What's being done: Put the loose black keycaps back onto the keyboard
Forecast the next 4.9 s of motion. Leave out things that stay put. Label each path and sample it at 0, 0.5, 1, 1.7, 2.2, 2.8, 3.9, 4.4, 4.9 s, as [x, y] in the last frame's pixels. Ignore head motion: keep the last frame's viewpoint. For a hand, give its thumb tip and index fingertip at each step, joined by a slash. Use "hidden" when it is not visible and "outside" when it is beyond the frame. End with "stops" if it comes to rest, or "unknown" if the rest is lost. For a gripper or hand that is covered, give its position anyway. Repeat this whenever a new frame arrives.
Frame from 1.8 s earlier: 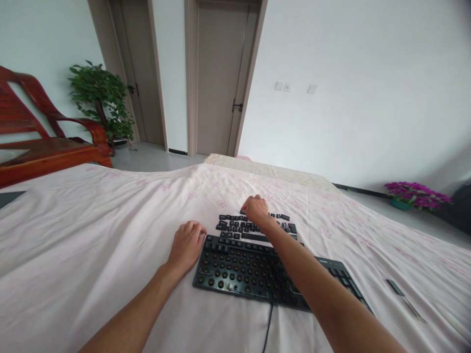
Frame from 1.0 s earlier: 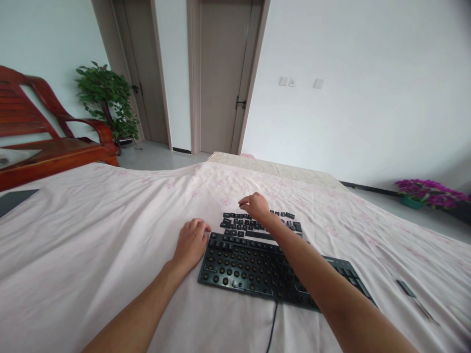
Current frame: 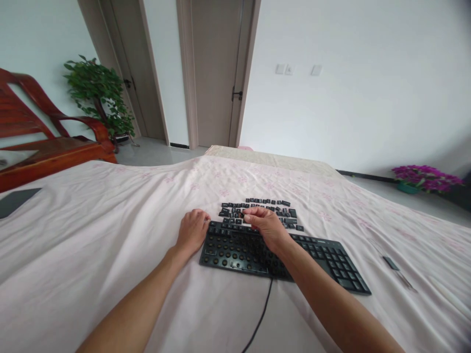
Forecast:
black keycap: [244, 214] [237, 234] hidden hidden hidden hidden [231, 233] stops
right hand: [242, 218]/[244, 214] [238, 235]/[236, 236] [233, 234]/[232, 239] [234, 235]/[232, 240] [234, 235]/[231, 241] [236, 233]/[232, 239] [248, 236]/[232, 238] [260, 202]/[256, 202] [249, 197]/[248, 200]

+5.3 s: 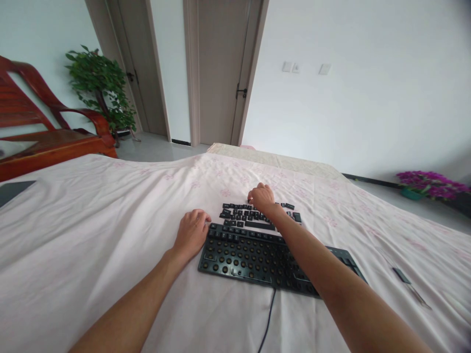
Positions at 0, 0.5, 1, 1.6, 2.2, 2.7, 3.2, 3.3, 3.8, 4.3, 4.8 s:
black keycap: [249, 201] [246, 199] [253, 215] [254, 224] [247, 242] hidden hidden hidden hidden hidden [242, 239]
right hand: [251, 201]/[249, 201] [245, 198]/[244, 196] [253, 217]/[253, 214] [253, 225]/[257, 222] [247, 241]/[246, 242] [244, 241]/[242, 246] [243, 241]/[240, 245] [243, 241]/[240, 246] [245, 241]/[238, 245] [257, 242]/[242, 243] [280, 228]/[267, 223]

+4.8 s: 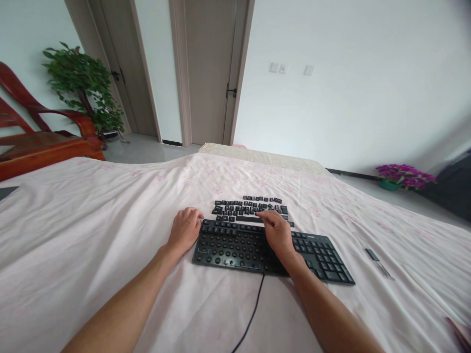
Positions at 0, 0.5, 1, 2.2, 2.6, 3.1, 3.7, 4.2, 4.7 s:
black keycap: [246, 197] [246, 197] [246, 197] hidden [249, 197] [241, 194] [240, 195] [236, 188] [239, 198]
right hand: [268, 219]/[256, 215] [268, 219]/[257, 213] [265, 211]/[260, 209] [245, 194]/[244, 195] [250, 194]/[248, 195] [244, 192]/[241, 193] [241, 195]/[239, 195] [238, 187]/[235, 189] [239, 198]/[238, 197]

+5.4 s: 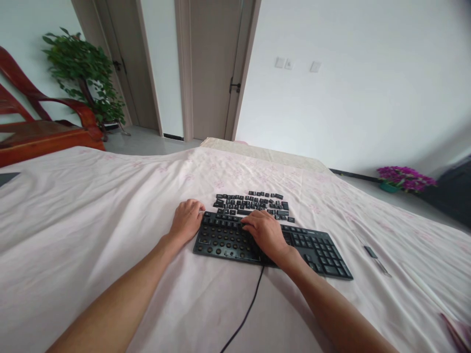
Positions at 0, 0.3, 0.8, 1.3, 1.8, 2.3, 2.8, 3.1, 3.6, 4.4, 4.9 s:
right hand: [246, 225]/[242, 223] [244, 226]/[241, 225] [244, 227]/[241, 228] [243, 226]/[241, 228] [243, 226]/[240, 228] [243, 227]/[240, 228] [248, 230]/[240, 231] [245, 235]/[237, 227] [267, 201]/[259, 199] [252, 191]/[251, 192] [247, 190]/[246, 190]

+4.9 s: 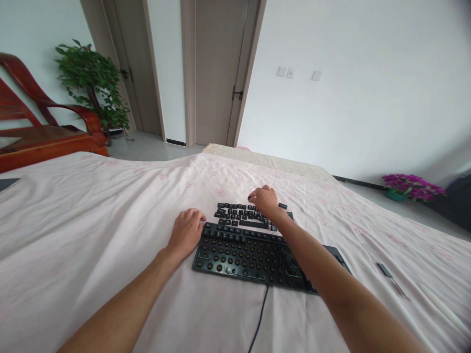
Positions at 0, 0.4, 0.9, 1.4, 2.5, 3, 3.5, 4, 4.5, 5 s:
black keycap: [251, 199] [249, 200] [252, 207] [253, 240] hidden hidden hidden hidden hidden hidden
right hand: [250, 199]/[249, 199] [249, 201]/[246, 201] [252, 210]/[247, 210] [256, 241]/[252, 240] [254, 244]/[251, 246] [255, 253]/[248, 244] [300, 246]/[282, 230] [312, 242]/[299, 229] stops

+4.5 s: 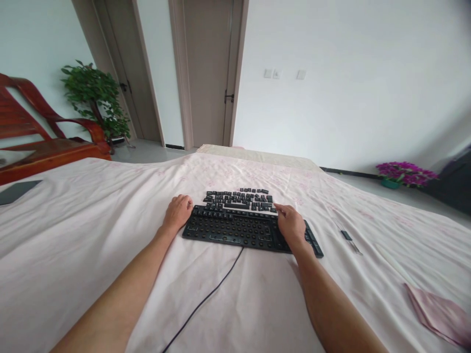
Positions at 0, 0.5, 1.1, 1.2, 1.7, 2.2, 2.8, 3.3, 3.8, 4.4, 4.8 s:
black keycap: [241, 189] [241, 189] [241, 189] [241, 189] [241, 189] [241, 189] [241, 189] [235, 182] [237, 184] [239, 191] [239, 198]
right hand: [281, 210]/[275, 205] [281, 210]/[274, 206] [282, 211]/[275, 206] [281, 211]/[274, 206] [273, 200]/[267, 197] [246, 186]/[244, 187] [244, 186]/[242, 189] [234, 182]/[232, 183] [238, 185]/[236, 186] [241, 192]/[238, 192] [237, 201]/[238, 199]

